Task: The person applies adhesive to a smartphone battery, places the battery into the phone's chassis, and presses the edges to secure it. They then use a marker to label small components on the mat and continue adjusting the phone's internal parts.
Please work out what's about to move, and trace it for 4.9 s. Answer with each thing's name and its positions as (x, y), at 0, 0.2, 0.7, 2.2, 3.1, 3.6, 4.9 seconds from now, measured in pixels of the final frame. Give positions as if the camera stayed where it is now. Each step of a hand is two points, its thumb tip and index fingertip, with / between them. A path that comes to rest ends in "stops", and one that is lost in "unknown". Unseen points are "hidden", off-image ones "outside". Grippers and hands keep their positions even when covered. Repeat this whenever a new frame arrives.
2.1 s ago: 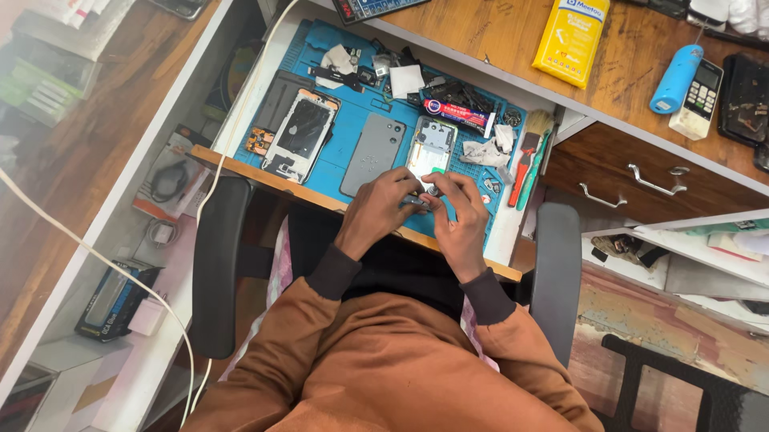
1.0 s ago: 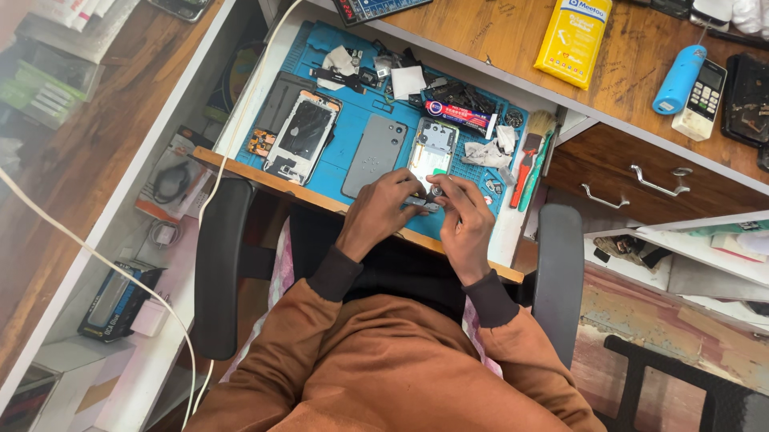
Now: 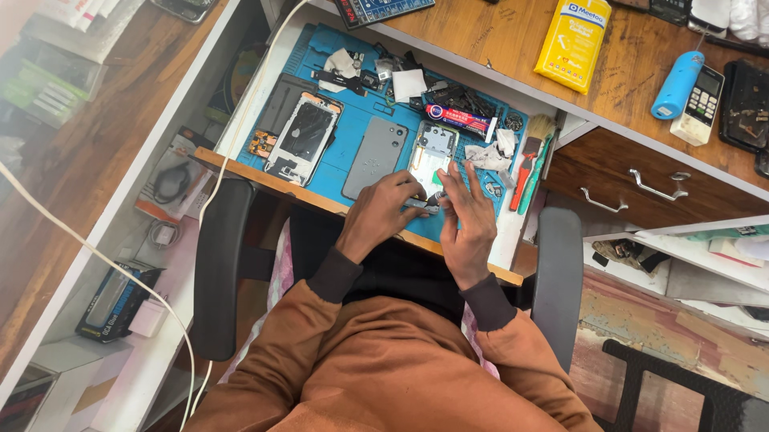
silver precision screwdriver: (437, 197) (435, 201) (435, 200) (444, 180) (432, 190) (438, 190) (431, 188)
left hand: (427, 216)/(421, 199) (427, 216)/(421, 199) (427, 211)/(422, 200) (381, 161)/(373, 161) (420, 208)/(417, 191) stops
right hand: (449, 199)/(442, 174) (463, 208)/(440, 174) (439, 204)/(439, 176) (444, 188)/(453, 153) (428, 192)/(432, 176) (434, 188)/(434, 169) (443, 196)/(426, 168)

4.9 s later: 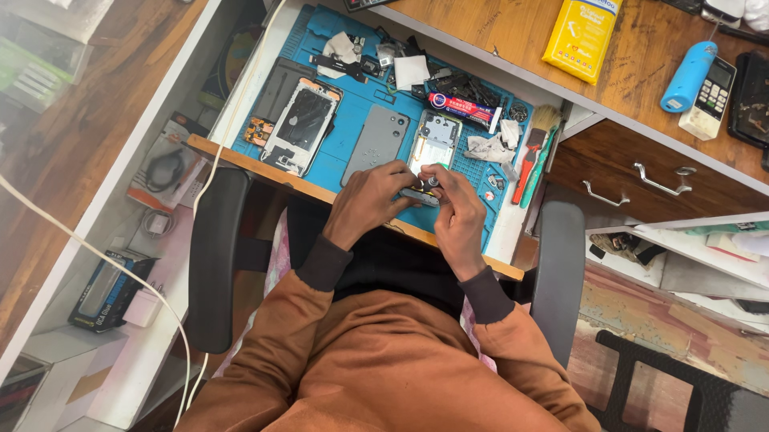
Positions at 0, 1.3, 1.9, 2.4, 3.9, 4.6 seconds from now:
left hand: (418, 204)/(417, 187) (419, 205)/(414, 189) (423, 205)/(418, 190) (422, 202)/(418, 190) (377, 154)/(363, 170) (411, 201)/(410, 187)
right hand: (443, 191)/(427, 163) (460, 195)/(443, 159) (459, 201)/(439, 161) (439, 194)/(438, 162) (426, 191)/(431, 160) (413, 192)/(417, 173)

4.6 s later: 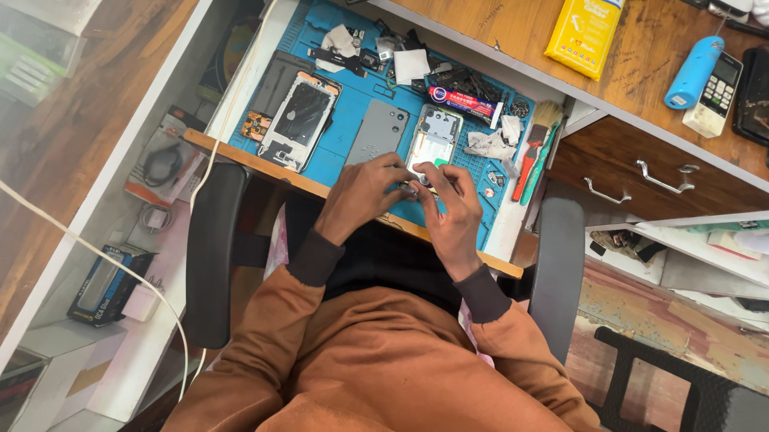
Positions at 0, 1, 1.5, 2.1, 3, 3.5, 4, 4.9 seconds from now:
silver precision screwdriver: (422, 179) (421, 182) (421, 180) (422, 185) (424, 192) (428, 186) (426, 184) (439, 171)
left hand: (411, 195)/(411, 181) (419, 195)/(417, 177) (421, 195)/(418, 171) (418, 201)/(416, 178) (422, 200)/(415, 184) (420, 200)/(413, 189) (421, 209)/(416, 188) (388, 155)/(371, 156)
right hand: (414, 185)/(418, 166) (429, 187)/(415, 164) (431, 190)/(418, 166) (429, 192)/(419, 163) (446, 193)/(428, 160) (436, 188)/(431, 162) (452, 197)/(432, 160) (436, 175)/(464, 141)

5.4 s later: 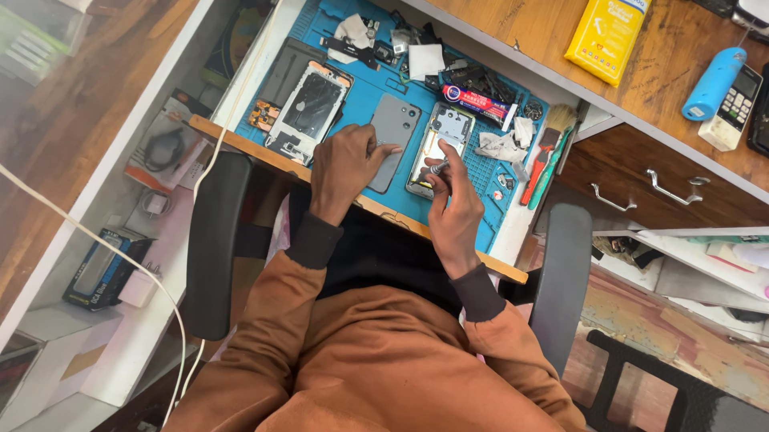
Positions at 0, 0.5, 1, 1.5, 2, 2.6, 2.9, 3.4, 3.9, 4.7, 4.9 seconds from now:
silver precision screwdriver: (436, 169) (423, 167) (415, 173) (414, 174) (412, 175) (414, 175) (416, 175) (420, 171) (417, 176) (414, 181) (412, 183)
left hand: (400, 148)/(368, 153) (398, 152)/(381, 153) (404, 188)/(400, 179) (403, 188)/(401, 179) (403, 192)/(398, 180) (412, 179)/(416, 166) (420, 186)/(427, 154) (384, 144)/(385, 155) (408, 157)/(402, 160) (410, 194)/(410, 182) (409, 192)/(407, 182)
right hand: (437, 175)/(443, 142) (436, 182)/(423, 146) (415, 181)/(415, 156) (402, 185)/(413, 158) (429, 181)/(412, 150) (411, 181)/(415, 151) (410, 181)/(419, 147) (411, 179)/(433, 141) (434, 183)/(423, 148) (445, 192)/(426, 152) (431, 187)/(424, 155)

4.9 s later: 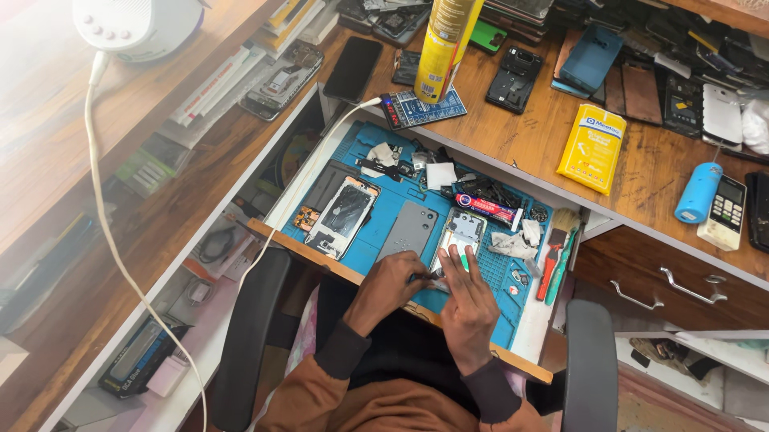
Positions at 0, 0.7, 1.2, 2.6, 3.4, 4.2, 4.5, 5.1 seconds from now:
smartphone with its back cover removed: (460, 248) (460, 248) (460, 248) (451, 247) (453, 256) (383, 222) stops
silver precision screwdriver: (434, 275) (432, 272) (438, 269) (476, 271) stops
left hand: (432, 284)/(429, 275) (434, 282)/(428, 276) (433, 279)/(427, 274) (444, 301)/(440, 227) (420, 240)/(442, 259) (377, 218)/(384, 219) (386, 218)/(391, 211) (389, 221)/(392, 207)
right hand: (450, 278)/(443, 251) (465, 281)/(446, 248) (440, 274)/(450, 238) (458, 239)/(476, 215) (467, 268)/(456, 266) (522, 242)/(521, 232) (543, 262)/(548, 256) (533, 269)/(544, 268)

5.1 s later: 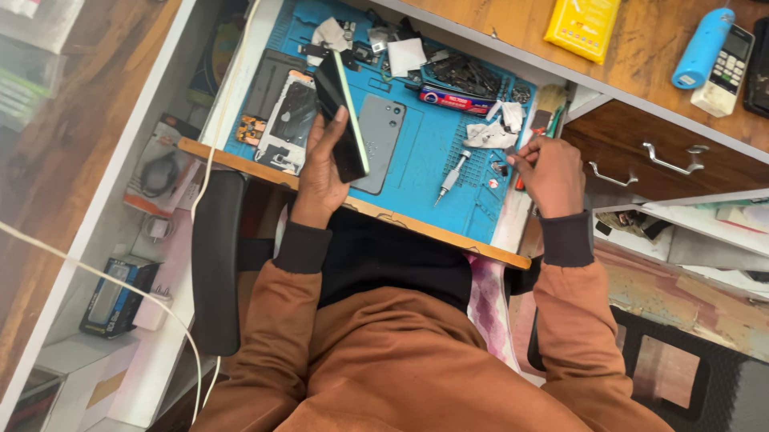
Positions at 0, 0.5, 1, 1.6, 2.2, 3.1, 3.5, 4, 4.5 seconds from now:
smartphone with its back cover removed: (341, 116) (343, 117) (343, 118) (336, 119) (341, 121) (351, 121) (350, 120) (355, 123) (360, 129)
small thin pry blade: (512, 154) (402, 135) (372, 163) (379, 163) (376, 166) (379, 164) (396, 165) (385, 170) (392, 162)
left hand: (342, 116)/(346, 98) (352, 118)/(350, 95) (358, 119)/(354, 106) (372, 126)/(341, 91) (364, 126)/(347, 97) (369, 127)/(358, 99) (364, 120)/(348, 97) (373, 124)/(357, 104) (374, 132)/(360, 112)
right hand: (512, 160)/(524, 158) (413, 146)/(406, 129) (380, 166)/(377, 158) (381, 169)/(385, 168) (382, 171)/(374, 165) (385, 168)/(380, 165) (402, 162)/(390, 156) (389, 163)/(384, 169) (386, 173)/(389, 179)

